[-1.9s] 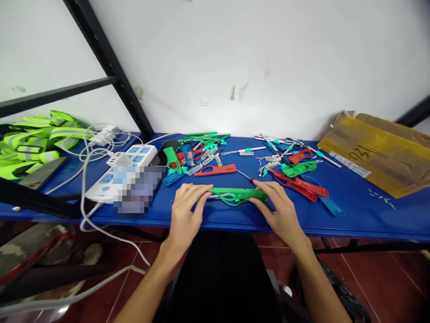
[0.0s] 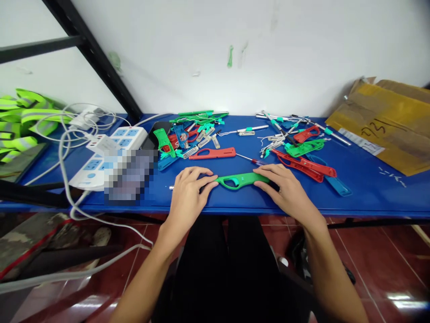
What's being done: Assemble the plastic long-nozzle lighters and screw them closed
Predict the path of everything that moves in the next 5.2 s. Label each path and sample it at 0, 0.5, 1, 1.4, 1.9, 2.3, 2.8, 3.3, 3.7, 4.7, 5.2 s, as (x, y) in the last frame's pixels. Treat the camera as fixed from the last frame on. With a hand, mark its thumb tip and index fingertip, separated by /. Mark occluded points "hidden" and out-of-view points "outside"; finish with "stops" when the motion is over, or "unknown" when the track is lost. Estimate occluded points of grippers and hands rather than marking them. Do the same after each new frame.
green long-nozzle lighter: (227, 182) (230, 192) (238, 165) (246, 160) (263, 164) (224, 162) (244, 168) (249, 187) (255, 198) (271, 175) (268, 173)
left hand: (216, 181)/(219, 180) (216, 186)/(224, 182) (225, 177)/(229, 153) (259, 152)/(264, 168) (262, 150)/(277, 168) (208, 142)/(233, 166) (233, 143)/(252, 180) (236, 160)/(242, 151) (269, 187)/(291, 212) (295, 140)/(303, 175) (281, 146)/(269, 175)
right hand: (256, 182)/(250, 172) (255, 209)/(252, 200) (256, 196)/(249, 208) (259, 194)/(248, 205) (273, 190)/(266, 197) (251, 206)/(257, 216) (243, 218)/(254, 226) (246, 203)/(244, 198) (252, 230)/(253, 237) (260, 202)/(262, 216) (261, 198)/(267, 210)

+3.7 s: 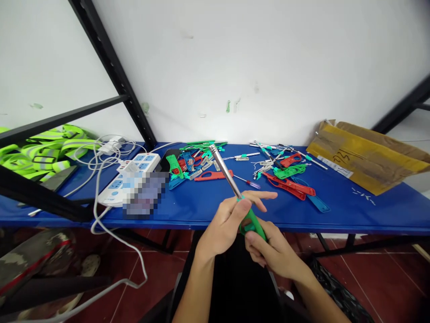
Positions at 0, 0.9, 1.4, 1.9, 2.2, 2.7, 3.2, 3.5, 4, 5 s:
green long-nozzle lighter: (245, 207) (254, 190) (255, 189) (245, 200) (230, 208) (217, 213) (205, 189) (213, 188) (189, 188) (197, 184)
left hand: (249, 196)/(267, 214) (260, 169)/(272, 189) (260, 171)/(256, 192) (243, 187)/(251, 202) (224, 202)/(238, 198) (218, 218)/(227, 215) (211, 181)/(218, 192) (227, 181)/(226, 182) (206, 177)/(202, 188) (217, 182)/(215, 184)
right hand: (243, 233)/(246, 243) (249, 211)/(252, 225) (249, 208)/(256, 220) (250, 219)/(247, 232) (240, 218)/(235, 244) (228, 211)/(222, 244) (226, 214)/(220, 215) (235, 200)/(234, 217) (274, 210)/(270, 208) (371, 199)/(376, 207)

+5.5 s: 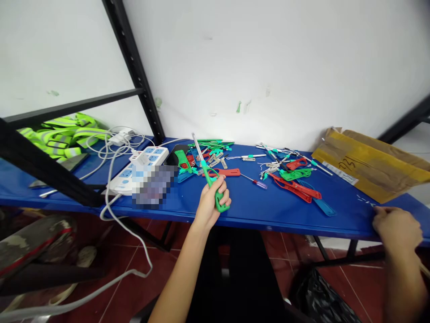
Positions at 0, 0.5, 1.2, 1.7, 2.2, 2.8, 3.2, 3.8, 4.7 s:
green long-nozzle lighter: (208, 178) (208, 174) (204, 170) (209, 173) (212, 171) (214, 168) (211, 170) (211, 158) (204, 171)
tiny metal screw: hidden hidden (223, 195) (221, 203) (221, 203) (221, 205) (218, 207) hidden hidden
left hand: (228, 176)/(224, 182) (211, 169)/(223, 176) (201, 169)/(215, 170) (219, 171)/(221, 172) (223, 173)/(224, 172) (222, 190)/(224, 166) (219, 192)/(223, 164) (224, 180)/(226, 154) (221, 174)/(220, 174)
right hand: (375, 208)/(371, 211) (373, 189)/(375, 200) (224, 196)/(223, 197) (220, 201)/(221, 205) (220, 202)/(221, 206) (219, 204)/(225, 205) (216, 207)/(228, 194) (227, 193)/(229, 197) (258, 180)/(259, 177)

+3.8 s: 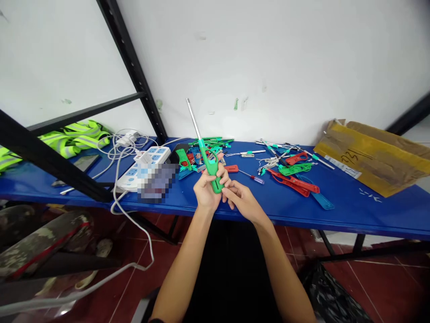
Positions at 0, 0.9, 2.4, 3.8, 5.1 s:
green long-nozzle lighter: (206, 156) (202, 168) (203, 160) stops
small screwdriver with purple and red handle: (251, 177) (252, 178) (231, 188) (231, 189) (229, 195)
left hand: (218, 176)/(221, 152) (217, 171)/(218, 171) (205, 166)/(213, 175) (205, 166)/(215, 177) (206, 167)/(211, 181)
right hand: (222, 189)/(225, 193) (254, 177)/(257, 173) (233, 188)/(231, 190) (232, 191)/(231, 190) (228, 197)/(229, 196)

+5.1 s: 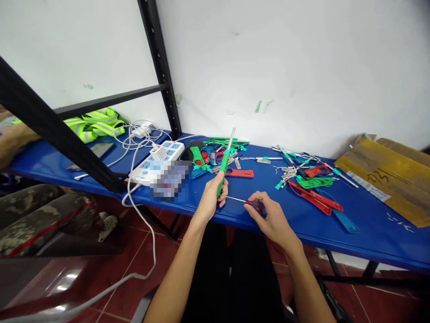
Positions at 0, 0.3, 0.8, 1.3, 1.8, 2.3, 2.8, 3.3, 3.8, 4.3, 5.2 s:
green long-nozzle lighter: (225, 162) (225, 163) (222, 161) (227, 160) (228, 162) (231, 173) (212, 172) (224, 182) (228, 189) (229, 188) (221, 179)
small screwdriver with purple and red handle: (247, 202) (247, 203) (244, 203) (245, 203) (242, 206) (255, 240) (259, 257) (270, 260) (269, 263) (269, 263) (259, 261)
left hand: (226, 169)/(228, 184) (225, 168)/(226, 184) (225, 167)/(224, 184) (226, 168)/(225, 186) (227, 171)/(230, 186) (230, 188)/(235, 205) (209, 202)/(221, 220) (224, 199)/(234, 221) (224, 198)/(238, 222) (227, 200)/(242, 224) (219, 201)/(229, 219)
right hand: (246, 204)/(247, 203) (246, 201)/(247, 203) (244, 205)/(248, 205) (246, 204)/(245, 207) (241, 207)/(247, 211) (250, 240)/(256, 248) (257, 258)/(254, 257) (268, 267)/(265, 265) (270, 264)/(265, 265) (271, 263)/(266, 269) (264, 270)/(260, 255)

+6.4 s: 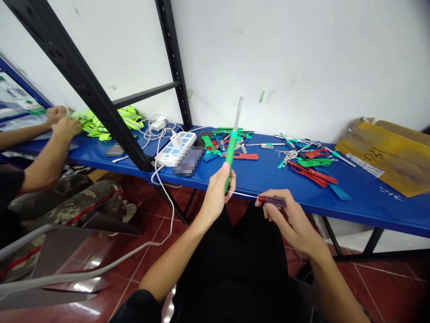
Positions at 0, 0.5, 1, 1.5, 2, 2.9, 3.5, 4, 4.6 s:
green long-nozzle lighter: (232, 144) (229, 143) (228, 145) (236, 148) (238, 148) (240, 141) (261, 150) (222, 136) (285, 148)
small screwdriver with purple and red handle: (259, 197) (255, 198) (255, 197) (259, 202) (259, 205) (255, 213) (253, 213) (282, 173) hidden
left hand: (230, 159)/(236, 179) (224, 158)/(232, 176) (224, 159)/(232, 177) (230, 164)/(236, 184) (232, 164)/(235, 188) (230, 168)/(232, 192) (242, 178)/(239, 202) (227, 161)/(221, 164) (266, 173)/(268, 164)
right hand: (266, 205)/(262, 196) (261, 204)/(260, 197) (261, 203)/(257, 199) (261, 200)/(261, 206) (261, 198)/(265, 220) (252, 214)/(248, 216) (254, 211)/(251, 226) (280, 179)/(279, 177) (269, 156)/(256, 160)

